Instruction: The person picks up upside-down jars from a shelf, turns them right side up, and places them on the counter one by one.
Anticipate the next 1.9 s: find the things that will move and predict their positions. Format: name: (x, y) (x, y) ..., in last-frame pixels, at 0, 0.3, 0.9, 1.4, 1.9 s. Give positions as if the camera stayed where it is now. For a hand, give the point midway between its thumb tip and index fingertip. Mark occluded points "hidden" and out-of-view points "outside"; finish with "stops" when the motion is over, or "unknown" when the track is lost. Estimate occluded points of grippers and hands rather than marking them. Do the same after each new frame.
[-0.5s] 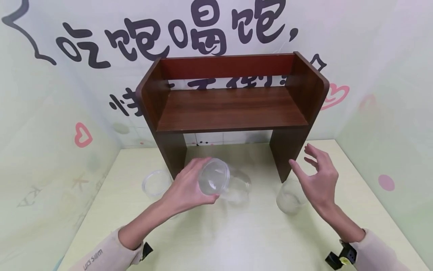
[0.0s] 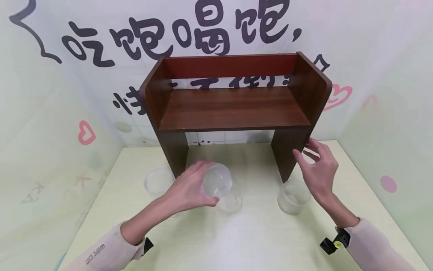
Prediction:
left hand: (212, 182) (211, 183) (214, 185) (212, 181) (197, 170)

